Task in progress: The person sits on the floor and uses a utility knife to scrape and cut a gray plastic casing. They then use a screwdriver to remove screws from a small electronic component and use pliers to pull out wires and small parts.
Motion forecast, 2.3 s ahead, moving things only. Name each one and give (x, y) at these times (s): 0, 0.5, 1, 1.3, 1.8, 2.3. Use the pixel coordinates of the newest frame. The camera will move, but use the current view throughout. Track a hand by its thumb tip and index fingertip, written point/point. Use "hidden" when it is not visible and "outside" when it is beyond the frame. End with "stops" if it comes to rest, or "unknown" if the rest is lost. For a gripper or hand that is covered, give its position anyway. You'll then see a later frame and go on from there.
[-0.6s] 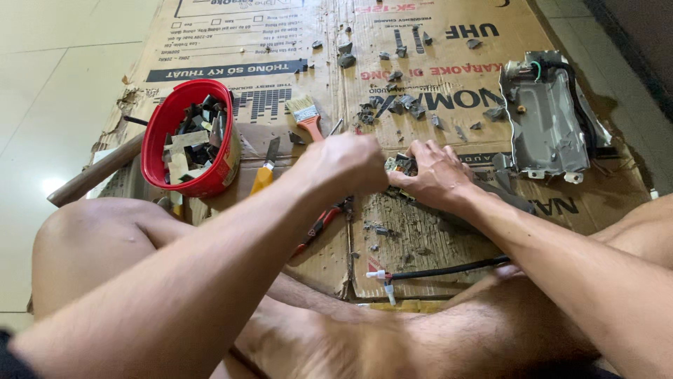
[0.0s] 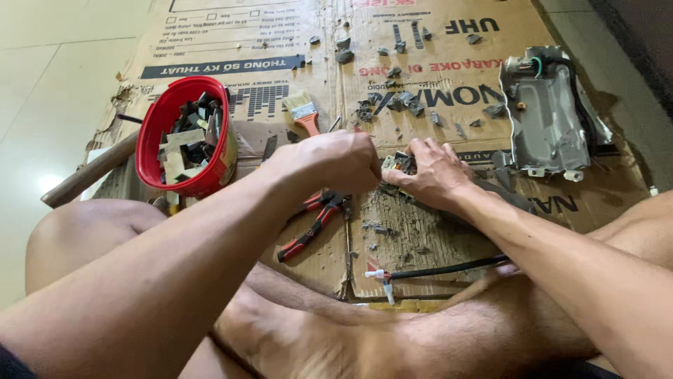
thin metal screwdriver: hidden hidden hidden (377, 193) (357, 175) (362, 192)
left hand: (372, 188)/(365, 192) (384, 172)/(370, 171) (383, 178)/(373, 193) (378, 211)/(387, 210) (364, 191)/(367, 187) (354, 202)/(360, 192)
right hand: (385, 170)/(407, 158) (389, 175)/(409, 160) (390, 175)/(408, 158) (385, 172)/(409, 157) (386, 173)/(410, 158) (382, 189)/(409, 155)

